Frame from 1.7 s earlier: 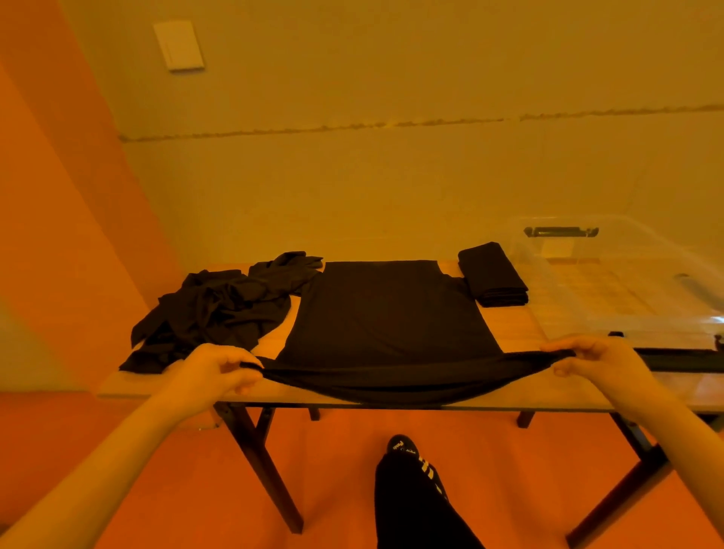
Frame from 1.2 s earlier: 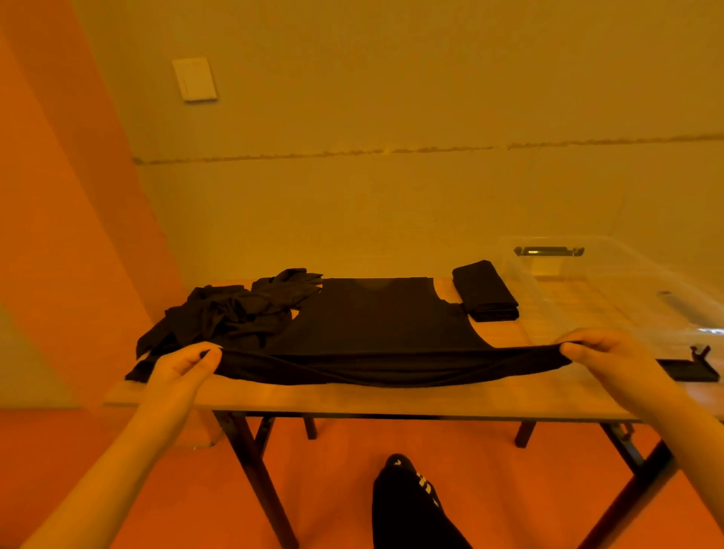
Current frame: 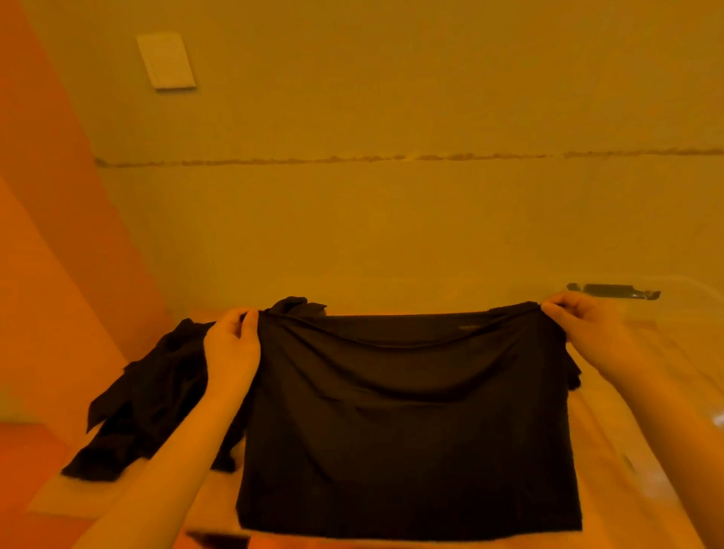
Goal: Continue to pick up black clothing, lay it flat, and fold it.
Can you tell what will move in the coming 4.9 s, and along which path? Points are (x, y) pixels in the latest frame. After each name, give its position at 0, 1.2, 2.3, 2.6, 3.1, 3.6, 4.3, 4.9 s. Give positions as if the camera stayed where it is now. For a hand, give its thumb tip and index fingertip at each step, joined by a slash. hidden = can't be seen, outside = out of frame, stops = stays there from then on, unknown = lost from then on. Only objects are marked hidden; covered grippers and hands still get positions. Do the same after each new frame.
black sleeveless shirt: (407, 424) (395, 406) (396, 416) (405, 431) (399, 439) (398, 433) (404, 425) (408, 427)
left hand: (249, 307)/(262, 312) (288, 337)/(282, 319) (325, 427)/(310, 417) (345, 425)/(324, 391) (342, 353)/(334, 332) (347, 382)/(338, 348) (294, 538)/(301, 495) (242, 499)/(256, 490)
right hand: (543, 302)/(536, 313) (407, 356)/(403, 334) (481, 430)/(484, 397) (471, 419)/(489, 387) (436, 352)/(444, 330) (437, 384)/(439, 349) (500, 542)/(484, 485) (567, 540)/(551, 526)

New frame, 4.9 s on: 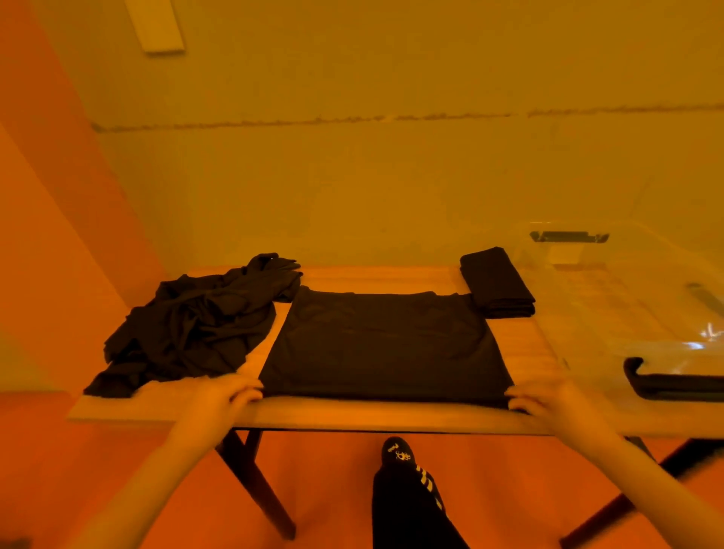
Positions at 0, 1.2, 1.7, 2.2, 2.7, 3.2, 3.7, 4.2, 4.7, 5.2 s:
black sleeveless shirt: (387, 345) (368, 308) (362, 348) (375, 345) (382, 331) (381, 342) (378, 360) (377, 347) (381, 314) (381, 327)
left hand: (250, 395)/(261, 388) (115, 123)/(132, 142) (276, 265)/(272, 252) (319, 300)/(310, 281) (338, 313)/(331, 287) (310, 418)/(305, 388) (264, 451)/(286, 425) (262, 383)/(268, 386) (293, 276)/(295, 275) (337, 321)/(322, 302)
right hand: (509, 411)/(495, 397) (570, 140)/(556, 139) (435, 253)/(434, 245) (414, 290)/(419, 272) (420, 308)/(422, 282) (453, 406)/(457, 399) (490, 463)/(465, 434) (478, 382)/(470, 380) (458, 280)/(456, 280) (431, 327)/(435, 301)

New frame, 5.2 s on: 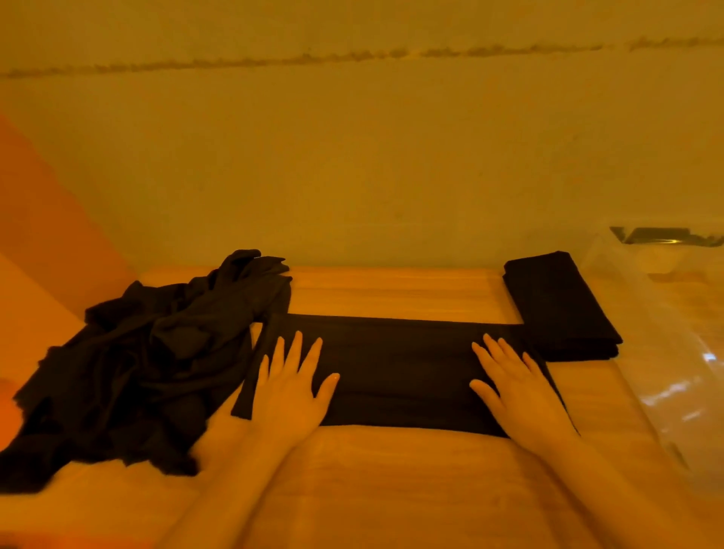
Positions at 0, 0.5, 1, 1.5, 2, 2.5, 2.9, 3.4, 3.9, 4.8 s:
black sleeveless shirt: (398, 374) (400, 403) (413, 404) (445, 405) (434, 395) (424, 388) (426, 414) (431, 425) (438, 436) (444, 439)
left hand: (336, 374)/(316, 330) (350, 379)/(322, 333) (338, 350)/(312, 321) (394, 343)/(364, 310) (380, 303)/(367, 278) (408, 387)/(396, 339) outside/(454, 500) outside (385, 483)/(399, 485) (381, 474)/(411, 504)
right hand: (469, 375)/(474, 333) (459, 388)/(471, 338) (489, 410)/(501, 368) (476, 346)/(473, 307) (397, 292)/(394, 266) (434, 366)/(433, 323) outside/(481, 485) outside (527, 476)/(514, 477) (547, 461)/(548, 494)

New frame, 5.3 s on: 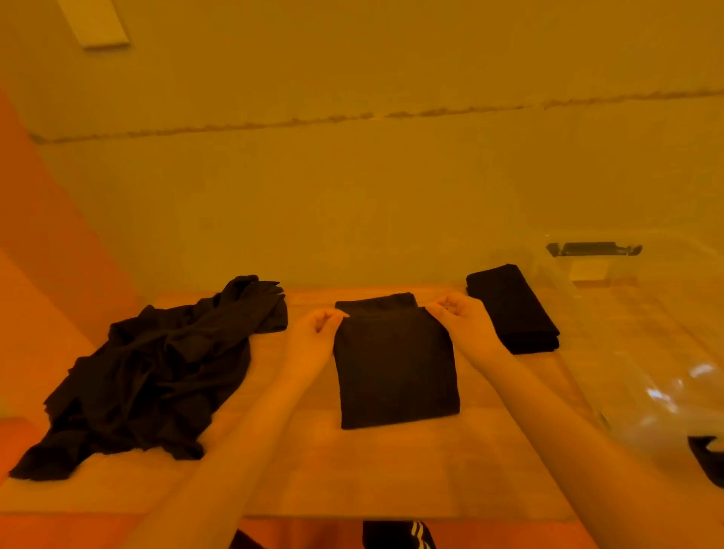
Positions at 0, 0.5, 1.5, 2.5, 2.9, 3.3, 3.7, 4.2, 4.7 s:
black sleeveless shirt: (396, 364) (387, 345) (386, 342) (383, 335) (383, 336) (386, 371) (388, 394) (388, 394) (384, 380)
left hand: (336, 311)/(351, 319) (329, 291)/(327, 290) (337, 290)/(338, 295) (345, 285)/(344, 288) (369, 311)/(360, 291) (374, 351)/(358, 322) (341, 335)/(329, 331) (338, 323)/(339, 324) (335, 309)/(334, 306)
right hand: (425, 303)/(425, 312) (409, 281)/(418, 278) (401, 283)/(403, 285) (396, 279)/(397, 279) (379, 302)/(381, 283) (384, 336)/(390, 308) (412, 336)/(418, 322) (405, 329)/(405, 316) (370, 324)/(365, 322)

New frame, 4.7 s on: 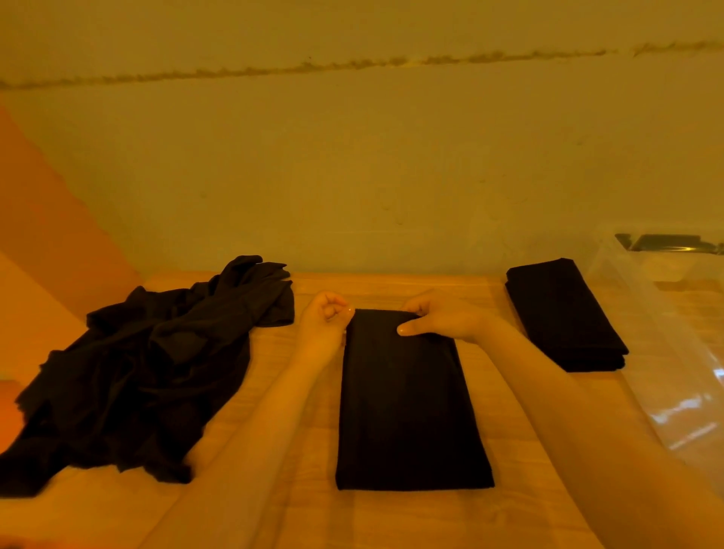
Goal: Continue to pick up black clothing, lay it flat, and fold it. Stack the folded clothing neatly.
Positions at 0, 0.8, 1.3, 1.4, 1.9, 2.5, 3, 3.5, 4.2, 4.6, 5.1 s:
black sleeveless shirt: (407, 398) (408, 395) (409, 396) (406, 395) (400, 410) (401, 387) (398, 392) (393, 418) (459, 391) (504, 325) (487, 312)
left hand: (350, 307)/(350, 304) (359, 314)/(356, 299) (389, 384)/(379, 338) (392, 445)/(392, 386) (356, 462)/(362, 427) (354, 345)/(347, 343) (380, 396)/(366, 355) (343, 416)/(345, 426) (436, 326)/(439, 321) (479, 273)/(474, 273) (488, 309)/(481, 279)
right hand: (393, 330)/(386, 324) (426, 308)/(433, 286) (421, 368)/(422, 321) (423, 428)/(412, 368) (456, 467)/(439, 433) (443, 352)/(453, 340) (412, 393)/(418, 351) (423, 404)/(432, 366) (467, 401)/(458, 387) (530, 342)/(544, 320) (486, 353)/(497, 345)

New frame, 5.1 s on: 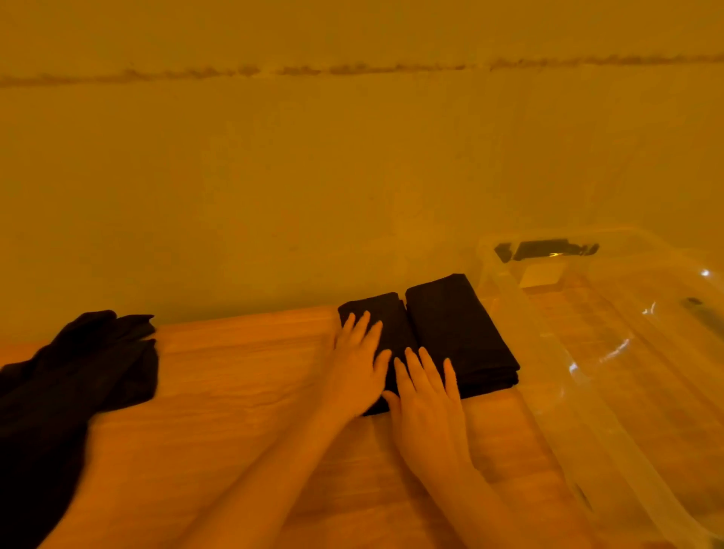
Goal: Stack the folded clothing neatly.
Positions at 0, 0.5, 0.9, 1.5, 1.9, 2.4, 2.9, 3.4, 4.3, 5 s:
black garment: (57, 391) (57, 391) (57, 391) (77, 422) (75, 424) (164, 391) (177, 394) (174, 381) (73, 423) (174, 292)
left hand: (385, 341)/(376, 308) (384, 364)/(375, 324) (121, 491)/(128, 410) outside outside outside outside unknown
right hand: (387, 393)/(401, 378) (404, 404)/(414, 388) (217, 452)/(248, 394) outside outside (2, 188)/(61, 248) outside outside unknown

